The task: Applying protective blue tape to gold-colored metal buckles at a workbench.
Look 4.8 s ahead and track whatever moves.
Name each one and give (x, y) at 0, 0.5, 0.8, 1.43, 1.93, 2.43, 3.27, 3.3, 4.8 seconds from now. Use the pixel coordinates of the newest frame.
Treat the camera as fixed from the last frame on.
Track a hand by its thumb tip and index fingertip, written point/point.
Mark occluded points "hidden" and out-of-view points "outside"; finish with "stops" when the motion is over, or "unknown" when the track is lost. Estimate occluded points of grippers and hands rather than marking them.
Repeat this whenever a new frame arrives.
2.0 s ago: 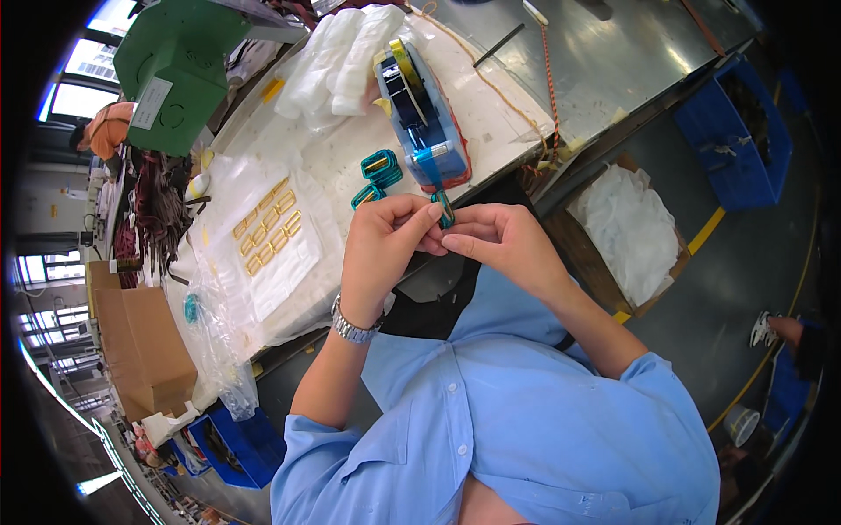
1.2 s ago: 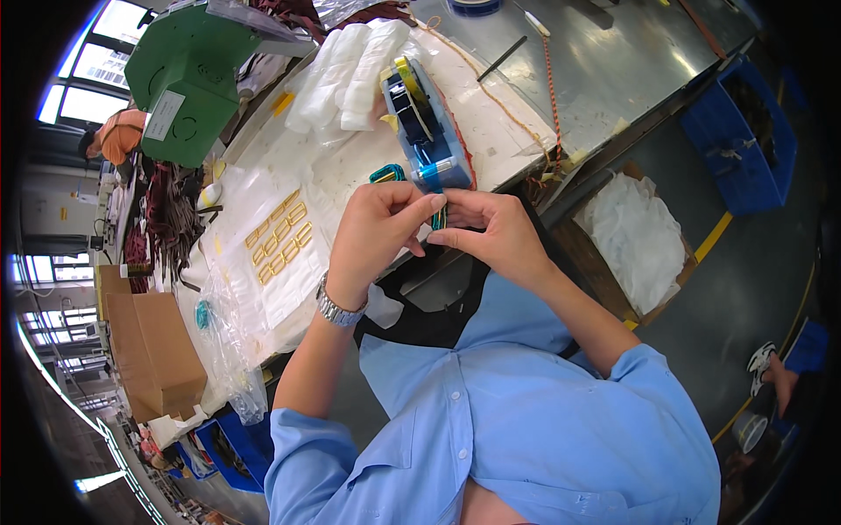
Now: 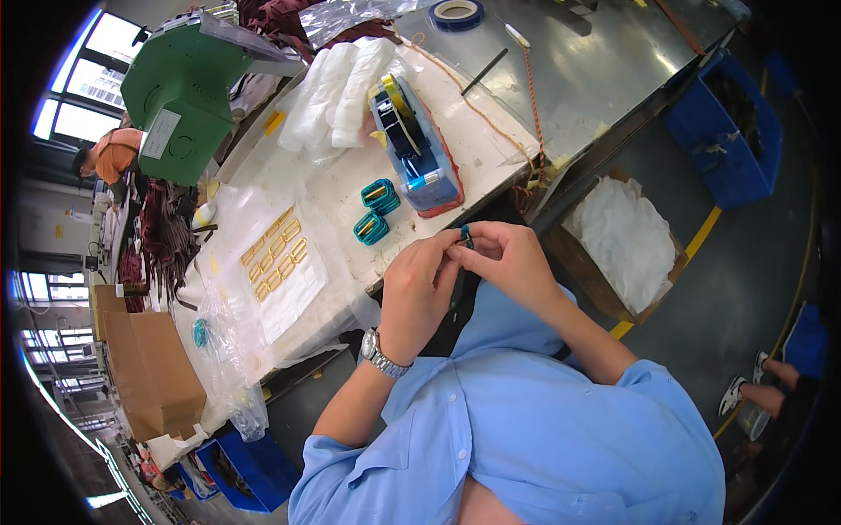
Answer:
gold metal buckle: (467, 238) (450, 280) (402, 253) (369, 221) stops
gold metal buckle: (286, 265) (286, 265) (286, 265) (286, 265) (286, 265) (284, 263) (281, 260) (280, 261) (456, 285)
left hand: (453, 260)/(455, 234) (451, 295)/(440, 264) (396, 273)/(386, 246) (364, 223)/(357, 199) (388, 159)/(396, 124) (304, 208)/(299, 184) (281, 268)/(278, 268) (279, 269)/(276, 270) (447, 285)/(457, 279)
right hand: (455, 256)/(457, 238) (465, 296)/(442, 258) (437, 284)/(419, 223) (426, 173)/(433, 167) (473, 283)/(477, 288) (474, 284)/(470, 287) (472, 296)/(464, 293) (471, 297)/(462, 294) (473, 284)/(451, 291)

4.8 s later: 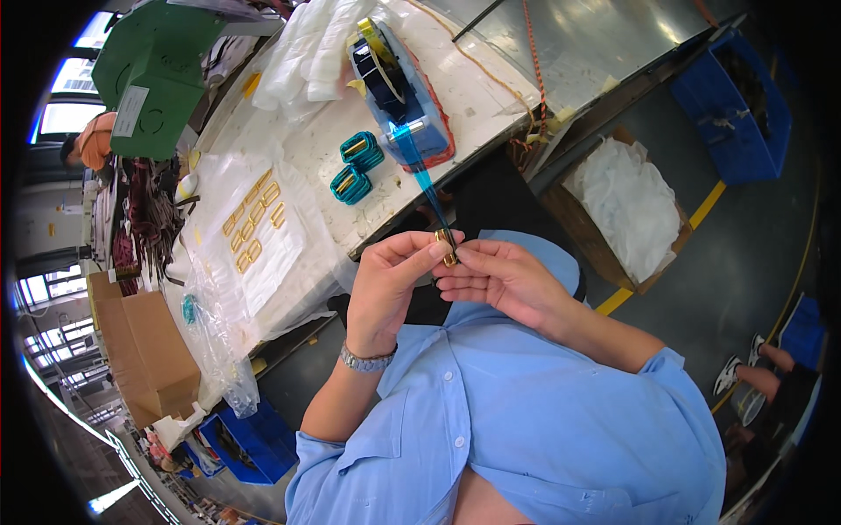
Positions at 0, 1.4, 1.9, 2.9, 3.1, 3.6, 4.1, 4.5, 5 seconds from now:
gold metal buckle: (447, 247) (448, 222) (442, 212) (423, 181) (421, 174) (428, 173) (434, 241) (428, 251) (347, 180)
strip of blue tape: (428, 192) (430, 174) (425, 168) (410, 149) (408, 144) (417, 149) hidden hidden hidden
left hand: (437, 246)/(448, 240) (440, 217)/(451, 224) (442, 234)/(439, 216) (414, 166)/(407, 192) (406, 162)/(402, 187) (429, 201)/(418, 168) (431, 261)/(426, 225) (423, 264)/(419, 235) (348, 196)/(335, 172)
right hand: (466, 245)/(442, 253) (450, 240)/(447, 193) (443, 233)/(435, 199) (425, 203)/(412, 161) (420, 197)/(415, 160) (424, 190)/(430, 178) (449, 246)/(436, 231) (444, 260)/(425, 227) (448, 215)/(438, 181)

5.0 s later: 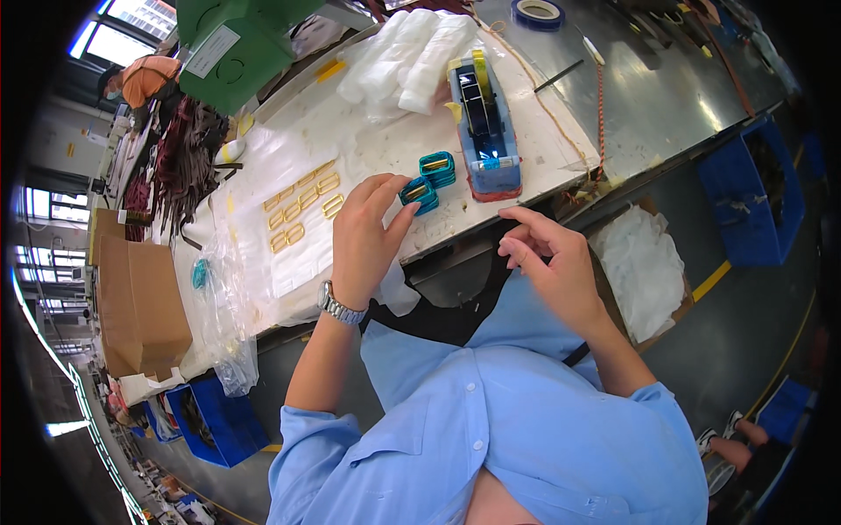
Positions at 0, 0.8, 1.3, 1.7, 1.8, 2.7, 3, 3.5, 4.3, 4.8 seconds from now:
gold metal buckle: (294, 234) (294, 234) (294, 234) (294, 234) (300, 229) (494, 250) (495, 246) (496, 243) (497, 238) (490, 224)
strip of blue tape: hidden (489, 156) (493, 213) (508, 216) (509, 212) (492, 208) (490, 205) (492, 201) (492, 196) (486, 188)
left hand: (412, 207)/(406, 181) (475, 134)/(483, 116) (467, 116)/(464, 90) (291, 216)/(287, 217) (299, 238)/(297, 237) (491, 261)/(491, 257) (489, 248)/(493, 248) (488, 234)/(497, 241) (492, 240)/(504, 245) (480, 225)/(489, 227)
right hand: (505, 247)/(502, 215) (496, 161)/(501, 161) (497, 250)/(495, 253) (513, 251)/(505, 253) (512, 252)/(503, 248) (503, 264)/(495, 247) (503, 264)/(492, 249) (513, 246)/(495, 251) (503, 262)/(505, 226) (489, 251)/(491, 201)

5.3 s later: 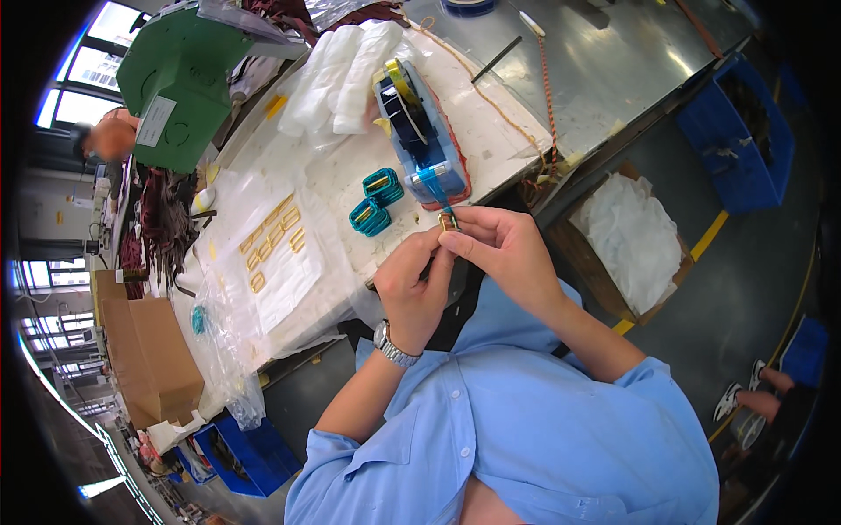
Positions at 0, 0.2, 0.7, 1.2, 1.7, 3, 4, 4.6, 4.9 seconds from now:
gold metal buckle: (448, 223) (442, 207) (439, 210) (440, 210) (432, 205) (360, 217) hidden (366, 212) (366, 212)
strip of blue tape: (436, 192) (434, 184) (433, 184) (430, 185) (425, 179) hidden (448, 207) (467, 226) (462, 227)
left hand: (444, 244)/(444, 231) (441, 220)/(442, 218) (434, 212)/(435, 234) (431, 202)/(429, 225) (415, 195)/(412, 216) (366, 234)/(352, 210) (407, 123)/(395, 91) (275, 216)/(273, 215) (302, 246)/(297, 244)
right hand: (448, 240)/(440, 211) (455, 229)/(442, 218) (437, 231)/(420, 214) (436, 224)/(427, 214) (427, 226)/(425, 197) (443, 268)/(428, 219) (459, 247)/(467, 248) (475, 270)/(474, 277) (476, 271)/(469, 272)

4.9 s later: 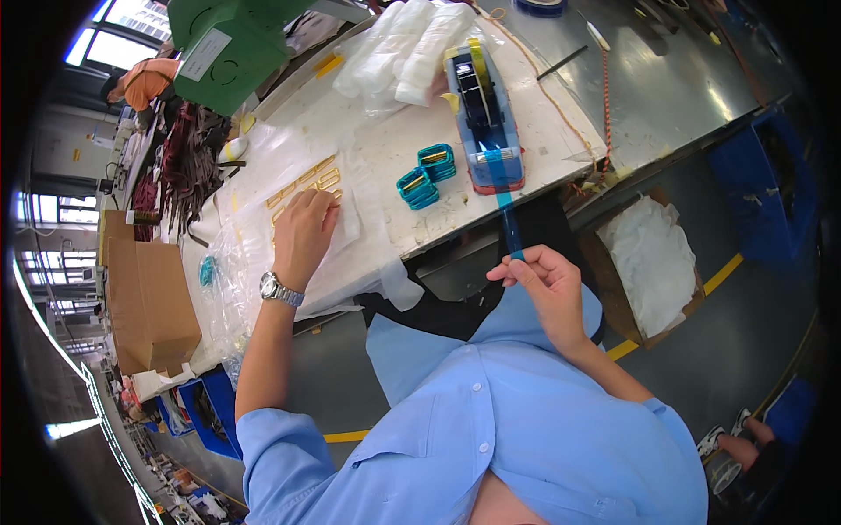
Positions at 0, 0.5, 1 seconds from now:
gold metal buckle: (334, 197) (327, 192) (301, 189)
left hand: (335, 209)/(330, 207) (327, 203)/(325, 200) (294, 194)/(295, 195)

